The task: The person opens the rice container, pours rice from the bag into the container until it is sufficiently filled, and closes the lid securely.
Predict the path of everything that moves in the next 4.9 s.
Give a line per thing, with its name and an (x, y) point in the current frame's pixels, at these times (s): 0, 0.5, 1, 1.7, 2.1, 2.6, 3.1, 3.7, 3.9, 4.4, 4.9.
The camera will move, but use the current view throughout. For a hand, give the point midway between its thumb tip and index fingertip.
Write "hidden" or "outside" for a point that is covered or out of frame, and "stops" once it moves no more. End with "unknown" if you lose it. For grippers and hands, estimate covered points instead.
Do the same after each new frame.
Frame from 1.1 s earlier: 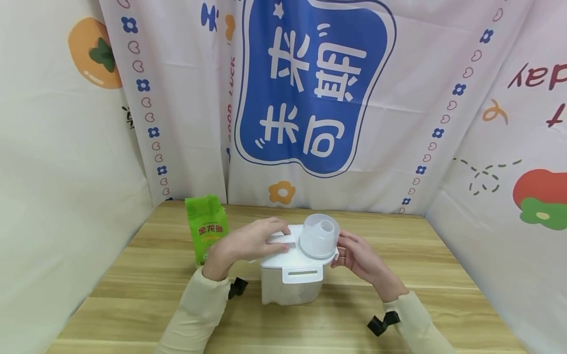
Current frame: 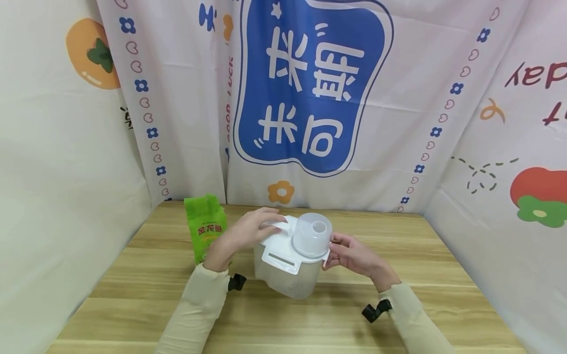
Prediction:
clear plastic rice container: (289, 275) (289, 275) (289, 276) (288, 275) (288, 274) (289, 273) (289, 274) (295, 274) (295, 274) (295, 263) (295, 263)
white lid with measuring cup: (295, 242) (295, 242) (295, 242) (296, 241) (297, 237) (297, 237) (297, 238) (301, 241) (301, 241) (303, 238) (305, 234)
left hand: (275, 226) (275, 225) (275, 225) (274, 225) (274, 224) (273, 223) (265, 222) (269, 232) (263, 231) (268, 241) (269, 241)
right hand: (317, 246) (316, 246) (318, 247) (323, 249) (321, 238) (325, 221) (311, 224) (315, 227) (317, 227) (318, 224) (321, 216)

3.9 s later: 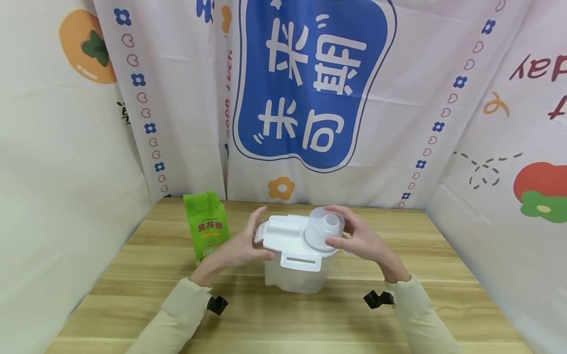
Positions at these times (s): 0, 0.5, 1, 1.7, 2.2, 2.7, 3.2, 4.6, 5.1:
white lid with measuring cup: (302, 238) (304, 235) (306, 231) (334, 223) (364, 212) (364, 214) (369, 220) (377, 239) (375, 240)
left hand: (264, 229) (268, 238) (270, 238) (267, 240) stops
right hand: (318, 224) (319, 221) (322, 213) (355, 203) (381, 197) (380, 200) (383, 206) (388, 230) (386, 220)

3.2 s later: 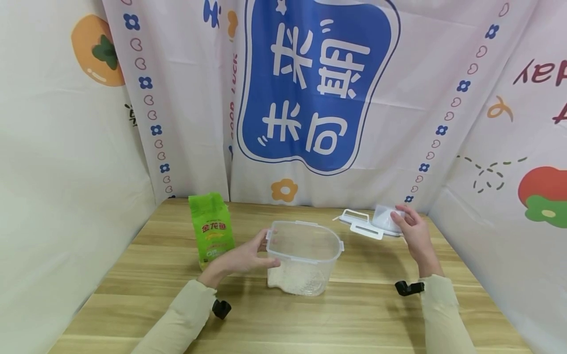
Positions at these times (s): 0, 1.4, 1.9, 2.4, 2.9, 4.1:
white lid with measuring cup: (372, 222) (380, 241) stops
right hand: (386, 209) (391, 233) (389, 223) (377, 215) (341, 231) (313, 251)

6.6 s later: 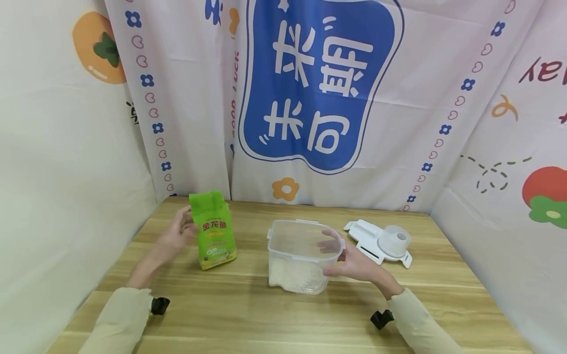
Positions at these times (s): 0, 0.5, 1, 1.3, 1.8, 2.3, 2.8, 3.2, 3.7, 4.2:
green rice bag: (214, 231) (214, 231) (215, 231) (215, 230) (217, 226) (220, 219) (203, 206) (207, 203) (224, 203) (246, 208)
left hand: (189, 213) (211, 236) (216, 245) (214, 247) (215, 243) (214, 232) (196, 211) (200, 210) (215, 212) (233, 214)

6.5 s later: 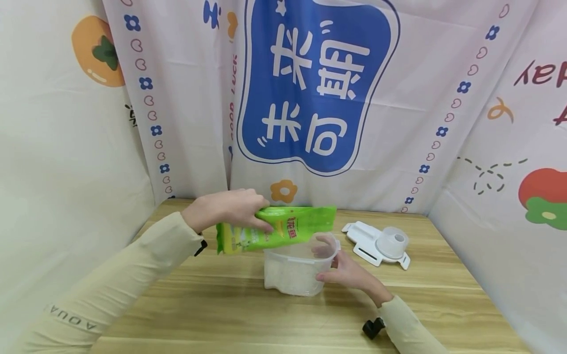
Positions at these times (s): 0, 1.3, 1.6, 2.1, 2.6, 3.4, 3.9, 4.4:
green rice bag: (275, 227) (279, 224) (282, 221) stops
left hand: (259, 228) (266, 223) (268, 220) stops

